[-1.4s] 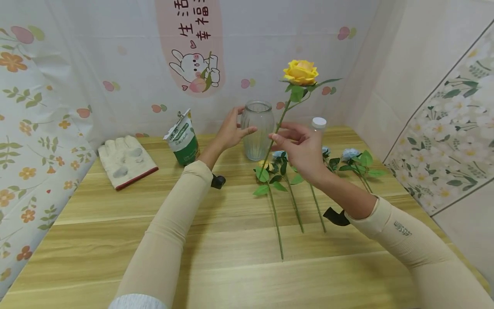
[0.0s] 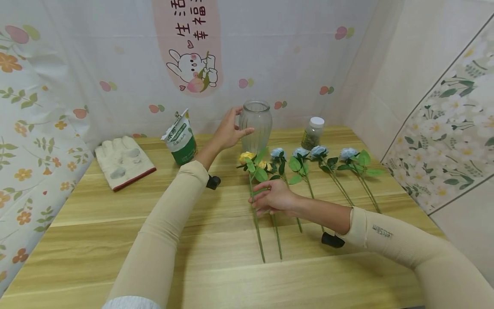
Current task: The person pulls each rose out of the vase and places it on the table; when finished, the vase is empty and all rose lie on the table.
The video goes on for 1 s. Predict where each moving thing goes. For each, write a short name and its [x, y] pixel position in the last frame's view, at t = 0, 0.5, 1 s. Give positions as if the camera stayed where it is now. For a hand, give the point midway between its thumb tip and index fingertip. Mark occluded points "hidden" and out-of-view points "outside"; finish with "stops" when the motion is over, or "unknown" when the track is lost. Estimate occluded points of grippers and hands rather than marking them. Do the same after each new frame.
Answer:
yellow rose with long stem: [252, 189] [245, 189] [240, 190]
right hand: [254, 198] [248, 200] [244, 201]

